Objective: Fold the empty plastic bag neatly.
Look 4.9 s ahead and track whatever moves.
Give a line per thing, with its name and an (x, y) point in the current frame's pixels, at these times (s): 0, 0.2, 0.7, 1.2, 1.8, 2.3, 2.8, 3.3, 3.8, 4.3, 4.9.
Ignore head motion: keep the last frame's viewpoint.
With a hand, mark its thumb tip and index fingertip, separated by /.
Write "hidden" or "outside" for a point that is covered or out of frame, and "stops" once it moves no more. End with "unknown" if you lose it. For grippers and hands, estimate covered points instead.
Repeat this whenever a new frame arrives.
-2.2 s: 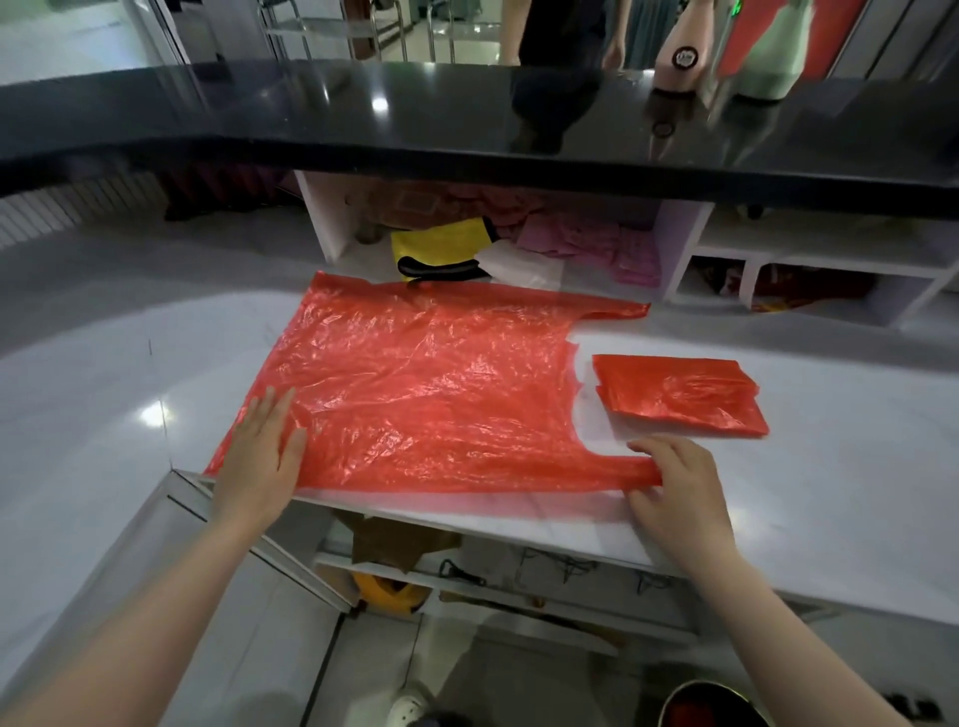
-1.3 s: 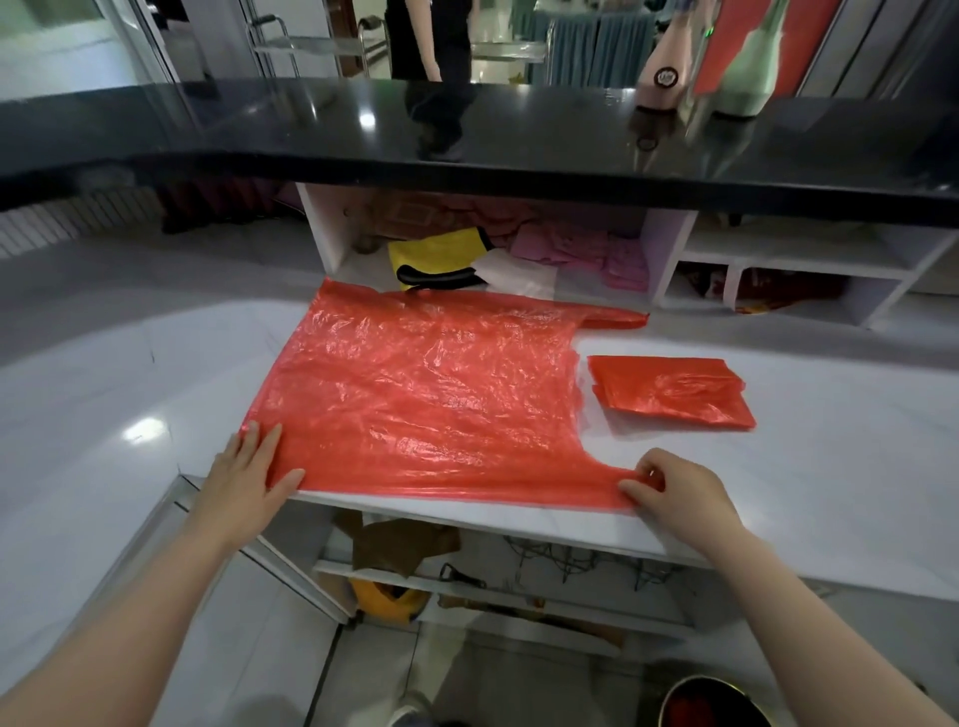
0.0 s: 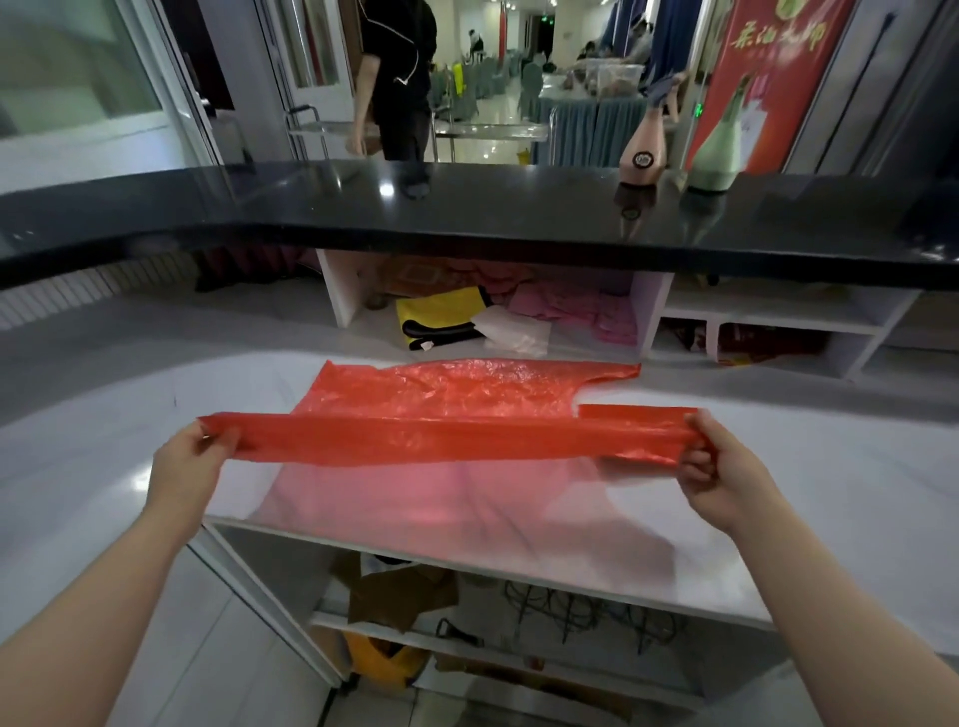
large red plastic bag: (447, 420) (436, 408) (411, 401) (420, 402) (430, 391) (422, 407) (435, 409) (432, 414) (447, 422) (497, 451) (549, 479)
left hand: (232, 429)/(237, 422) (218, 390)/(220, 386) (232, 373)/(237, 376) (296, 394)/(299, 406) (322, 376)/(299, 360) (386, 378)/(380, 358) (384, 383)/(374, 352) (388, 395)/(374, 369) (412, 423)/(381, 401) (390, 489)/(382, 453) (395, 578)/(436, 539)
right hand: (688, 412)/(686, 422) (683, 383)/(678, 372) (527, 421)/(540, 394) (527, 410)/(538, 412) (541, 377)/(567, 356) (445, 386)/(462, 361) (521, 378)/(542, 358) (493, 413)/(518, 382) (424, 460)/(441, 418) (516, 509)/(530, 463) (553, 586)/(533, 556)

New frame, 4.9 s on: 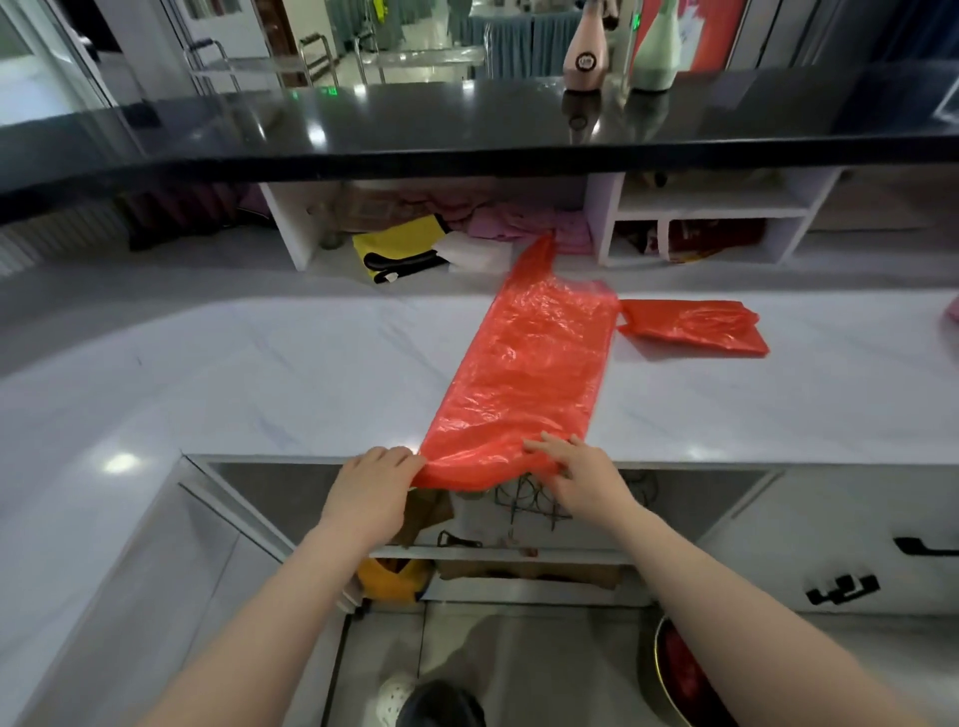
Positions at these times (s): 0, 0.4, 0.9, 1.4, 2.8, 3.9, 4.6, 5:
large red plastic bag: (527, 375) (528, 373) (529, 365) (528, 366) (539, 358) (532, 337) (528, 324) (525, 321)
left hand: (398, 481)/(430, 444) (456, 475)/(475, 418) (459, 421)/(444, 451) (474, 427)/(462, 396) (527, 453)/(524, 392) (483, 365)/(476, 348) (501, 347)/(492, 326) (525, 365)/(516, 329)
right hand: (542, 465)/(521, 445) (562, 456)/(562, 467) (591, 423)/(602, 460) (587, 430)/(601, 404) (601, 442)/(586, 424) (597, 361)/(597, 378) (572, 351)/(585, 372) (539, 358)/(542, 314)

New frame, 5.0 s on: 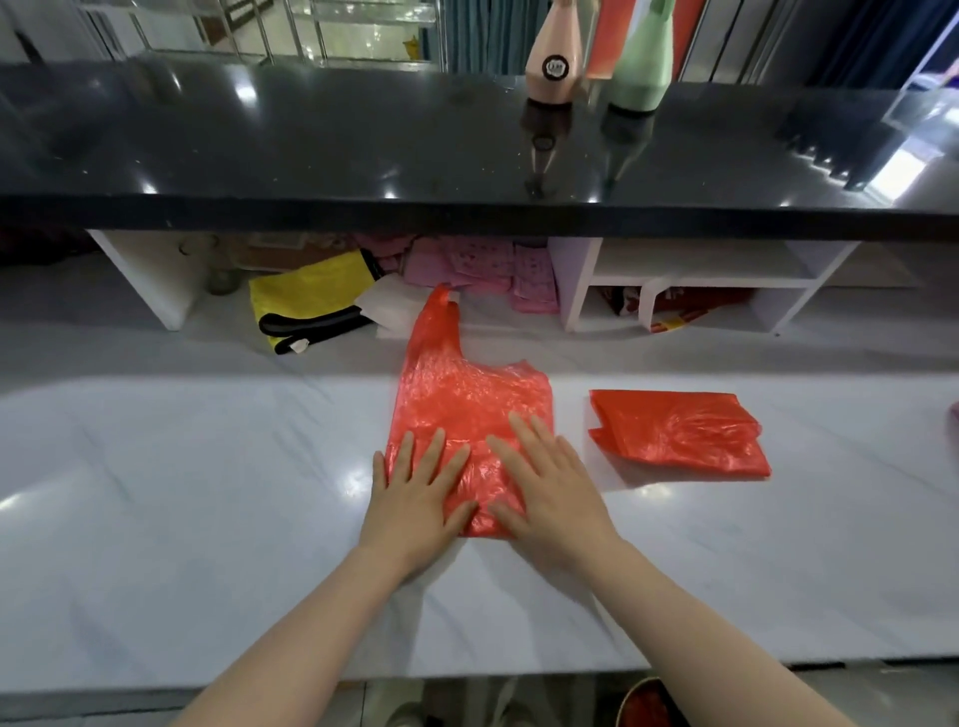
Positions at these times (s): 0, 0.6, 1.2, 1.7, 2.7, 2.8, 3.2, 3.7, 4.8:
large red plastic bag: (472, 435) (468, 441) (468, 460) (482, 453) (498, 463) (495, 465) (499, 455) (486, 457) (513, 487)
left hand: (472, 496)/(461, 438) (475, 507)/(456, 437) (409, 498)/(414, 491) (418, 454)/(407, 459) (458, 533)/(462, 447) (434, 519)/(450, 457) (423, 442)/(422, 451) (432, 422)/(426, 409) (490, 475)/(492, 417)
right hand: (490, 497)/(494, 430) (520, 534)/(511, 483) (538, 452)/(544, 466) (536, 487)/(562, 427) (568, 492)/(562, 484) (576, 478)/(573, 482) (573, 416)/(574, 424) (494, 475)/(494, 413) (541, 499)/(566, 453)

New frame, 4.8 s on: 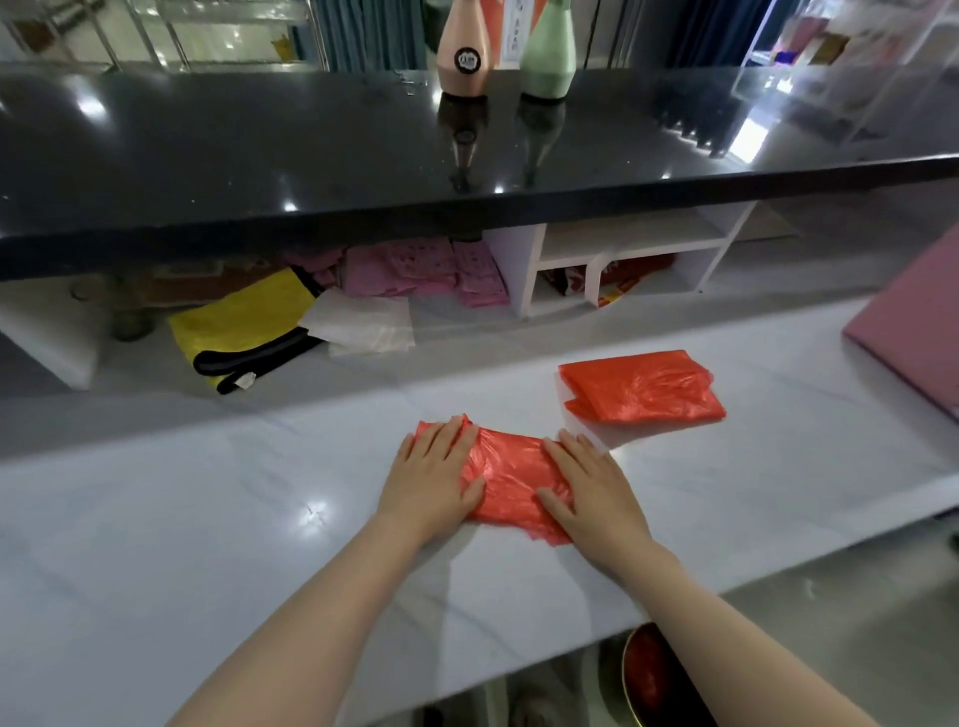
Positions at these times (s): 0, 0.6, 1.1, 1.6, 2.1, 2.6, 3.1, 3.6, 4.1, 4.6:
large red plastic bag: (506, 480) (519, 517) (587, 375) (657, 331) (637, 409) (643, 411) (664, 439) (735, 557) outside outside
small folded red plastic bag: (641, 388) (641, 388) (641, 388) (641, 388) (642, 414) (642, 442) (643, 470) (698, 566) outside outside
left hand: (483, 473)/(472, 416) (504, 508)/(483, 463) (579, 361)/(548, 337) (651, 302)/(632, 286) (626, 374)/(615, 347) (660, 419)/(614, 357) (660, 466)/(626, 385) (725, 592)/(688, 473) outside/(806, 637) outside/(775, 654)
right hand: (537, 485)/(549, 436) (562, 511)/(586, 472) (627, 364)/(648, 326) (703, 325)/(705, 289) (681, 397)/(637, 355) (677, 414)/(637, 369) (697, 448)/(698, 419) (781, 573)/(768, 544) outside outside

